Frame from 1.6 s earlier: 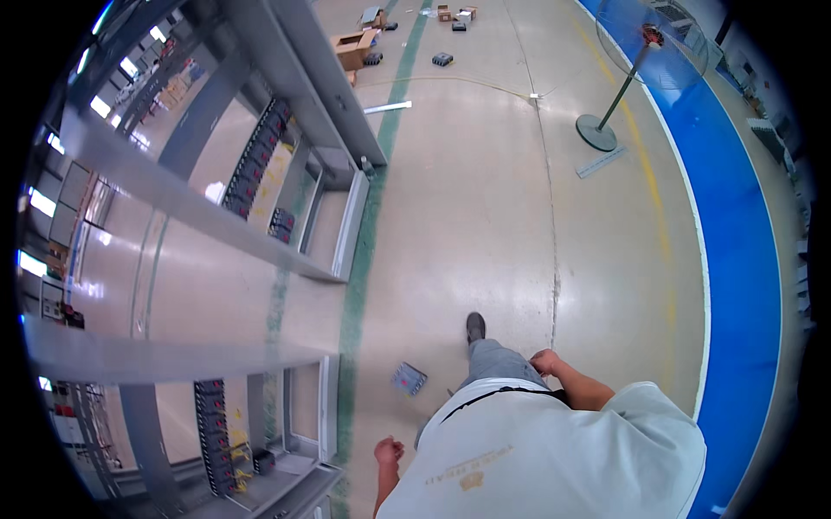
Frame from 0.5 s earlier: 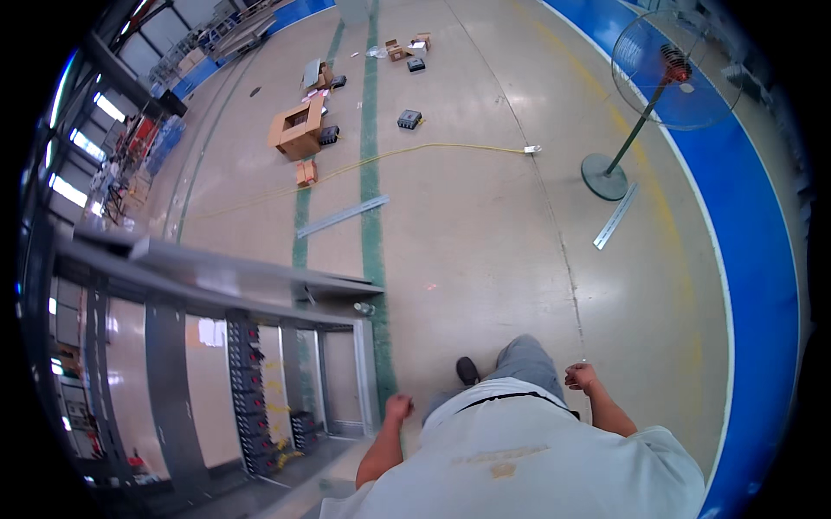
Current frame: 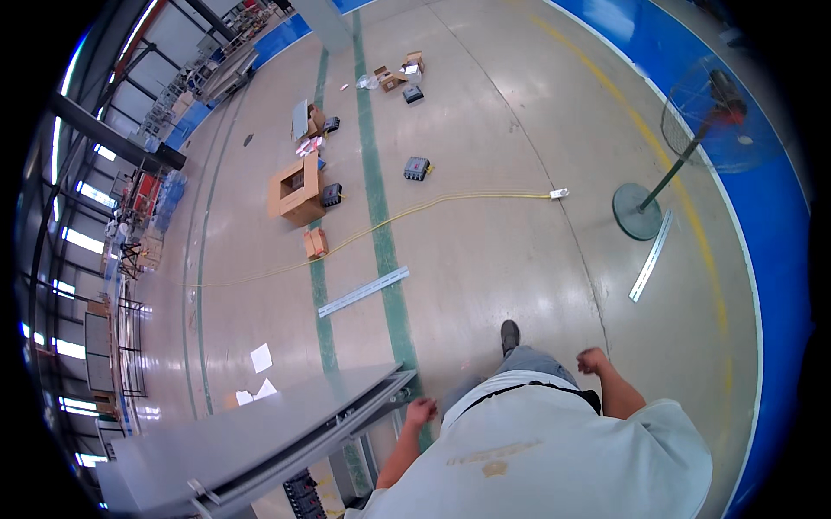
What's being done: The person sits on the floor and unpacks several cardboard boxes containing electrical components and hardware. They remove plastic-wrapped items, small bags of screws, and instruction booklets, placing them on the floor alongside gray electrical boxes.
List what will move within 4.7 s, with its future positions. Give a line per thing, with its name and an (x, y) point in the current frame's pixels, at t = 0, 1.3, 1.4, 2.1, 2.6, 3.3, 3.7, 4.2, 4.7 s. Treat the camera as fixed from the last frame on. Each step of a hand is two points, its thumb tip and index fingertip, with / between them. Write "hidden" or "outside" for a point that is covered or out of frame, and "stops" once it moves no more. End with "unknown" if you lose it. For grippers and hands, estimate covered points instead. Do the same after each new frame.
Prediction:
left hand: (435, 397)/(435, 401) (401, 147)/(403, 152) (410, 153)/(409, 159) (384, 76)/(385, 80) (408, 81)/(409, 85) (399, 53)/(402, 57) (411, 48)/(414, 51) (436, 35)/(437, 38) (423, 40)/(425, 42)
right hand: (578, 368)/(580, 366) (530, 165)/(531, 165) (506, 104)/(508, 107) (474, 48)/(476, 52) (460, 36)/(462, 39) (428, 23)/(430, 25) (417, 24)/(419, 26) (418, 17)/(420, 18) (413, 33)/(414, 34)

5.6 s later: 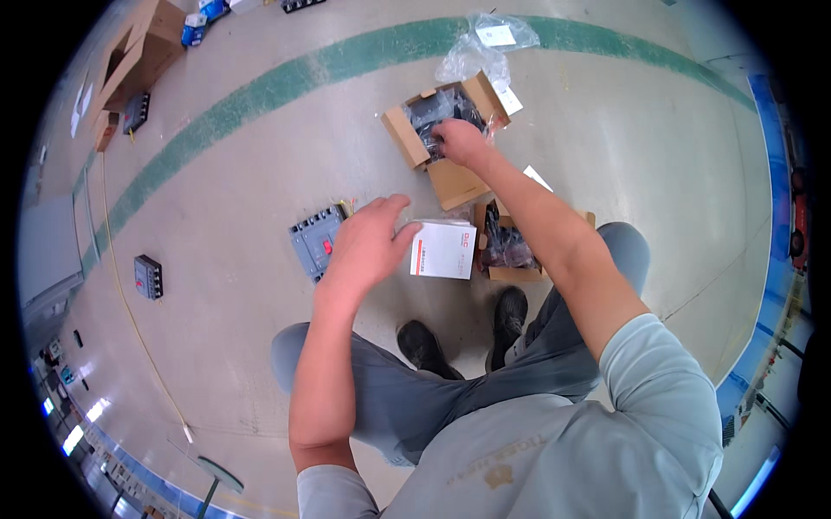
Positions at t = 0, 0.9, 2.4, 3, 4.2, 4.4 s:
gray circuit breaker with red switch: (317, 241) (317, 241) (328, 247) (336, 248) (308, 244) (306, 246)
small clear bag of screws: (439, 135) (439, 153) (456, 140) (455, 143) hidden hidden
left hand: (414, 227)/(405, 203) (447, 153)/(464, 162) (314, 245)/(313, 261) (324, 246)/(331, 265) (341, 253)/(336, 238) (339, 253)/(335, 238)
right hand: (442, 142)/(434, 135) (455, 169)/(449, 168) (450, 155)/(456, 130) (449, 155)/(456, 130) (554, 229)/(570, 210) (536, 238)/(551, 219)

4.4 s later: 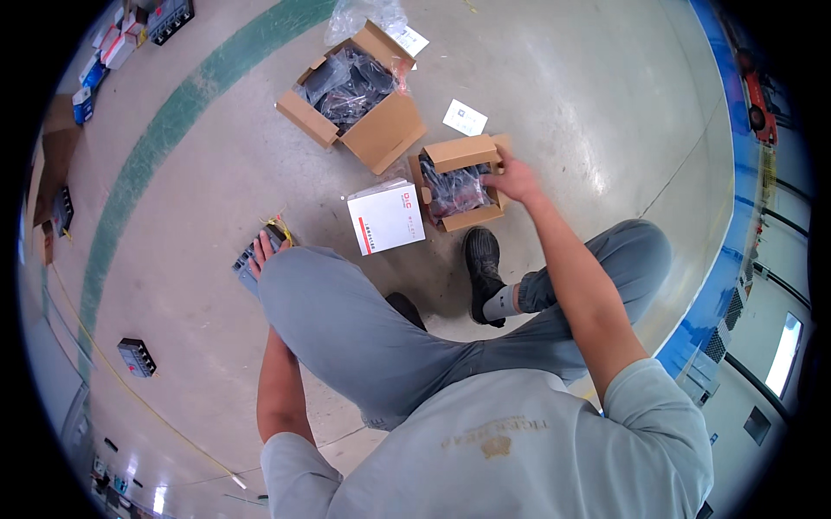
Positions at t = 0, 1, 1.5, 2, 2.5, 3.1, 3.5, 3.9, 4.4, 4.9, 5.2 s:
gray circuit breaker with red switch: (256, 258) (271, 268) stops
open brown cardboard box: (460, 182) (448, 171) (458, 169) (440, 170) (449, 171) stops
white booklet with red stripe: (387, 218) (390, 213) (350, 213) (350, 213) (350, 220) (354, 214) (357, 213) (356, 211) stops
plastic bag of black plates: hidden hidden hidden hidden hidden hidden hidden hidden (451, 161) (456, 126) (463, 126)
left hand: (292, 251)/(283, 237) (406, 240)/(392, 178) (432, 222)/(432, 179) (448, 242)/(447, 216) (385, 175)/(357, 166) (378, 172)/(353, 174) (382, 171)/(356, 171) (380, 171)/(354, 172) (375, 173)/(349, 173) stops
right hand: (492, 173)/(502, 148) (458, 187)/(468, 167) (475, 139)/(473, 127) (452, 179)/(453, 159) (456, 160)/(455, 133) (456, 162)/(452, 144) (455, 162)/(445, 139) (445, 158)/(441, 138) (464, 161)/(453, 143) (472, 119)/(462, 106) (476, 121)/(462, 106)

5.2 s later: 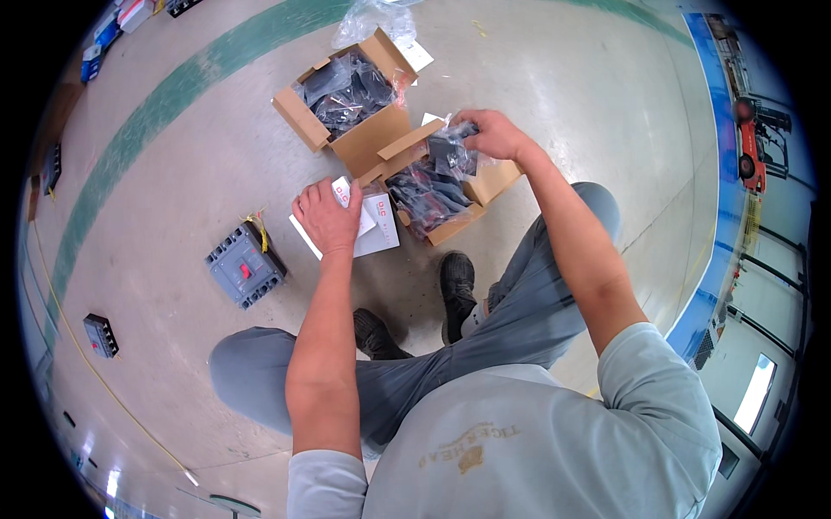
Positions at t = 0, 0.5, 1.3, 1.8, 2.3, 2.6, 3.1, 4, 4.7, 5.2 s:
plastic bag of black plates: (453, 148) (446, 175) (430, 176) (425, 201) (421, 204) (423, 199) (417, 191) (428, 138) (445, 127) (435, 140)
left hand: (356, 185)/(330, 179) (355, 185)/(329, 180) (357, 185)/(332, 182) (359, 185)/(335, 184) (357, 185)/(333, 185) (360, 185)/(336, 183) (357, 185)/(333, 183) (354, 186)/(329, 182) (353, 184)/(328, 179) (399, 193)/(384, 172)
right hand: (467, 145)/(455, 129) (442, 177)/(449, 157) (424, 166)/(437, 145) (413, 206)/(417, 175) (403, 199)/(398, 173) (406, 196)/(402, 171) (421, 201)/(408, 176) (437, 152)/(426, 132) (452, 140)/(440, 118) (445, 152)/(434, 127)

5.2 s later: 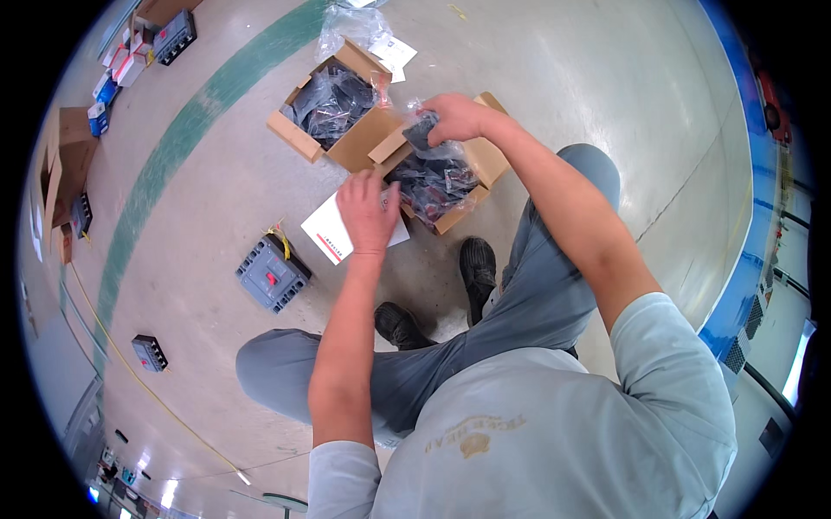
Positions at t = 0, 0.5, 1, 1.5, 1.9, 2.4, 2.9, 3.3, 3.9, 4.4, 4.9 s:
plastic bag of black plates: (423, 131) (412, 125) (403, 127) (403, 126) (408, 122) (416, 114) (407, 98) (413, 102) (413, 103) (415, 106) (393, 109)
left hand: (397, 188)/(378, 172) (427, 200)/(425, 183) (467, 193)/(451, 183) (462, 167)/(440, 157) (463, 201)/(455, 195) (431, 178)/(422, 155) (423, 190)/(419, 178) (426, 189)/(426, 177) (423, 199)/(425, 196) (395, 181)/(401, 164) (434, 184)/(423, 171)
right hand: (434, 141)/(421, 119) (425, 135)/(414, 114) (417, 137)/(399, 116) (419, 136)/(402, 118) (425, 134)/(406, 114) (441, 131)/(410, 100) (433, 119)/(402, 91) (443, 118)/(407, 87) (440, 118)/(408, 86) (440, 121)/(411, 86) (423, 123)/(392, 91)

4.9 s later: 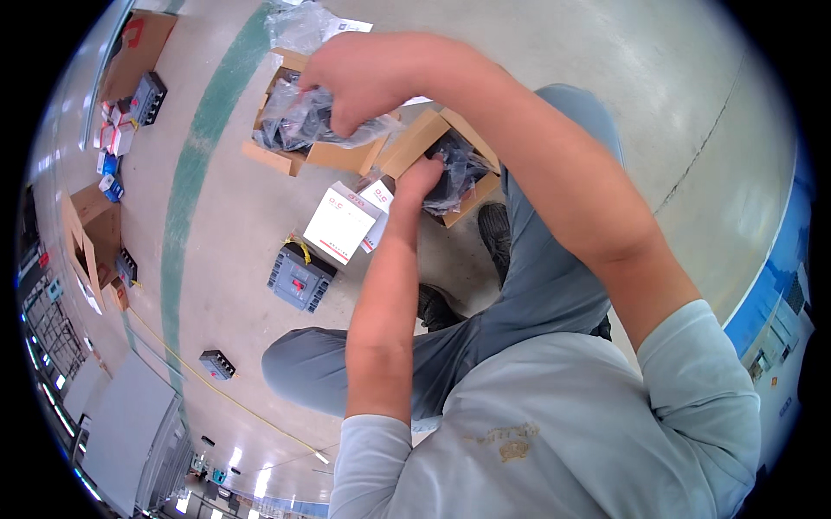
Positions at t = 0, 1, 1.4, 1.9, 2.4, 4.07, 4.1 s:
plastic bag of black plates: (318, 117) (324, 111) (361, 124) (378, 193) (369, 202) (351, 246) (352, 247)
small clear bag of screws: hidden (385, 184) (355, 179) hidden hidden (288, 106) (282, 110)
left hand: (435, 155)/(422, 142) (387, 200)/(382, 174) (364, 198)/(364, 179) (362, 191)/(390, 171) (353, 193)/(384, 170) (328, 237)/(353, 212) (330, 236)/(355, 212)
right hand: (352, 121)/(316, 97) (354, 115)/(318, 88) (383, 134)/(353, 107) (358, 180)/(354, 168) (350, 186)/(352, 161) (289, 113)/(297, 116) (284, 114)/(290, 118)

